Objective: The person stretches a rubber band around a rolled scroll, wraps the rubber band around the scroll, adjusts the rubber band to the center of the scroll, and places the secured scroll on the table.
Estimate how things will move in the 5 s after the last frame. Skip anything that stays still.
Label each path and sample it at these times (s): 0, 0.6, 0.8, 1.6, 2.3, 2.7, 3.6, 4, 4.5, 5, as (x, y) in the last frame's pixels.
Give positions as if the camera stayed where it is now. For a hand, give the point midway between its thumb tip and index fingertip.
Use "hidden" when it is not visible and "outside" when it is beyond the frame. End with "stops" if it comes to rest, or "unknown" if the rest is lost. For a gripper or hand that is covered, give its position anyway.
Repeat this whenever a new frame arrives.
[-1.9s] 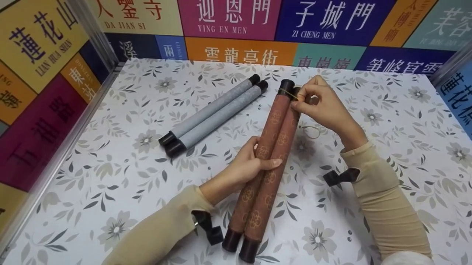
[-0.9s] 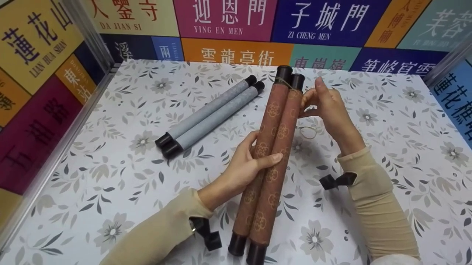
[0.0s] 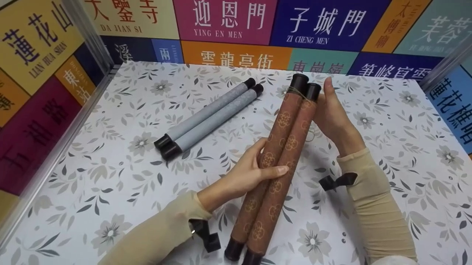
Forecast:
brown patterned scroll: (277, 163) (277, 164) (277, 167) (270, 161) (271, 162) (269, 161) (266, 160) (267, 159) (271, 160) (270, 162)
yellow rubber band: (301, 95) (299, 97) (301, 101) (288, 91) (286, 91) (285, 90) (284, 86) (281, 86) (272, 95) (264, 103)
left hand: (289, 153) (291, 155) (292, 157) (285, 147) (286, 146) (284, 143) (281, 141) (284, 145) (286, 146) (282, 143)
right hand: (311, 81) (305, 81) (308, 76) (288, 92) (282, 92) (295, 91) (296, 95) (283, 93) (271, 94) (267, 107)

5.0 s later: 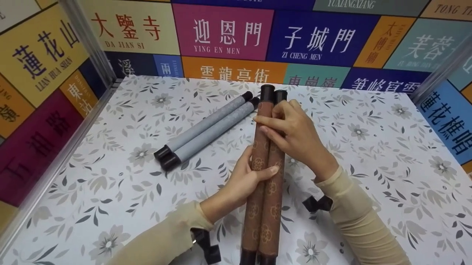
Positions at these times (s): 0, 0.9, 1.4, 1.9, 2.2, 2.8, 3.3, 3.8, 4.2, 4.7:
brown patterned scroll: (266, 172) (265, 170) (265, 168) (262, 165) (266, 164) (266, 164) (266, 167) (267, 165) (264, 161) (268, 161)
yellow rubber band: (260, 115) (277, 114) (273, 110) (267, 108) (274, 109) (274, 112) (269, 117) (274, 119) (267, 122) (271, 122)
right hand: (263, 119) (296, 113) (294, 108) (289, 109) (285, 101) (283, 110) (275, 117) (283, 110) (276, 124) (281, 113)

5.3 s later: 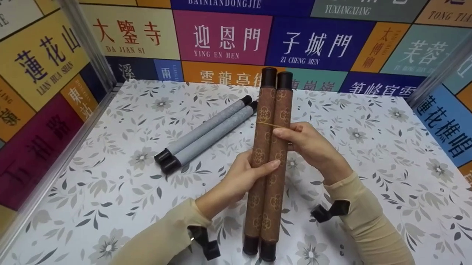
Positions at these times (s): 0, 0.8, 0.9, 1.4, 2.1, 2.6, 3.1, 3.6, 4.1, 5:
yellow rubber band: (271, 125) (272, 129) (271, 130) (270, 135) (270, 135) (274, 134) (270, 136) (272, 145) (272, 144) (270, 152)
left hand: (284, 157) (283, 154) (283, 156) (282, 154) (285, 158) (288, 163) (286, 165) (288, 171) (287, 166) (280, 168)
right hand: (277, 130) (276, 133) (278, 129) (272, 138) (274, 137) (281, 127) (276, 134) (275, 142) (286, 144) (280, 134)

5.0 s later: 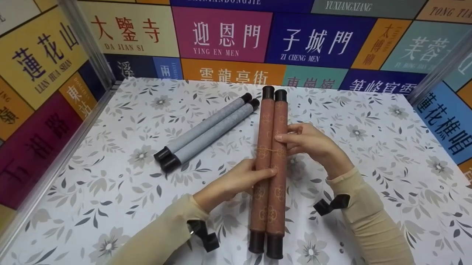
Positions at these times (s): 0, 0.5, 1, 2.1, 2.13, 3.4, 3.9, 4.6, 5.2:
brown patterned scroll: (271, 163) (266, 164) (265, 167) (258, 162) stops
yellow rubber band: (271, 150) (267, 151) (266, 153) (260, 147) (260, 147) hidden hidden hidden hidden
yellow rubber band: hidden hidden hidden (305, 147) (305, 147) (300, 146) (298, 148) (297, 148) (293, 153)
left hand: (280, 166) (275, 167) (267, 164) (259, 157) (259, 157) (266, 153) (283, 163) (292, 162) (288, 155)
right hand: (280, 132) (277, 136) (274, 141) (273, 134) (273, 134) (307, 138) (307, 148) stops

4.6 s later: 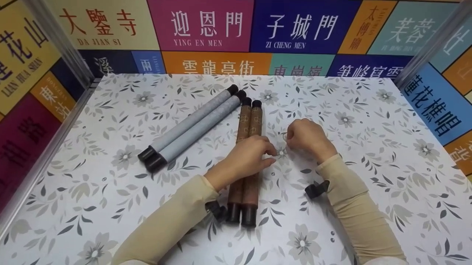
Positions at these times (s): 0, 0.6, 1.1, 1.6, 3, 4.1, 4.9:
yellow rubber band: (285, 138) (282, 144) (274, 148) (275, 148) (278, 142) (277, 147) (263, 154)
left hand: (280, 154) (276, 147) (275, 143) (275, 145) (288, 163) (278, 155) (262, 138)
right hand: (297, 139) (295, 139) (287, 145) (288, 145) (282, 142) (282, 144) (270, 163)

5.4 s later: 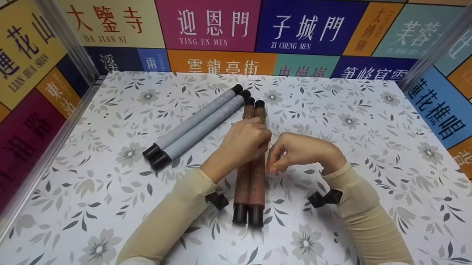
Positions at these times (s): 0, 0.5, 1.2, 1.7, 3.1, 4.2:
yellow rubber band: (267, 158) (277, 149) hidden hidden hidden hidden
left hand: (267, 138) (272, 141) (272, 144) (269, 144) (215, 119) (210, 121)
right hand: (276, 168) (283, 152) (274, 136) (276, 149) (271, 155) (271, 155)

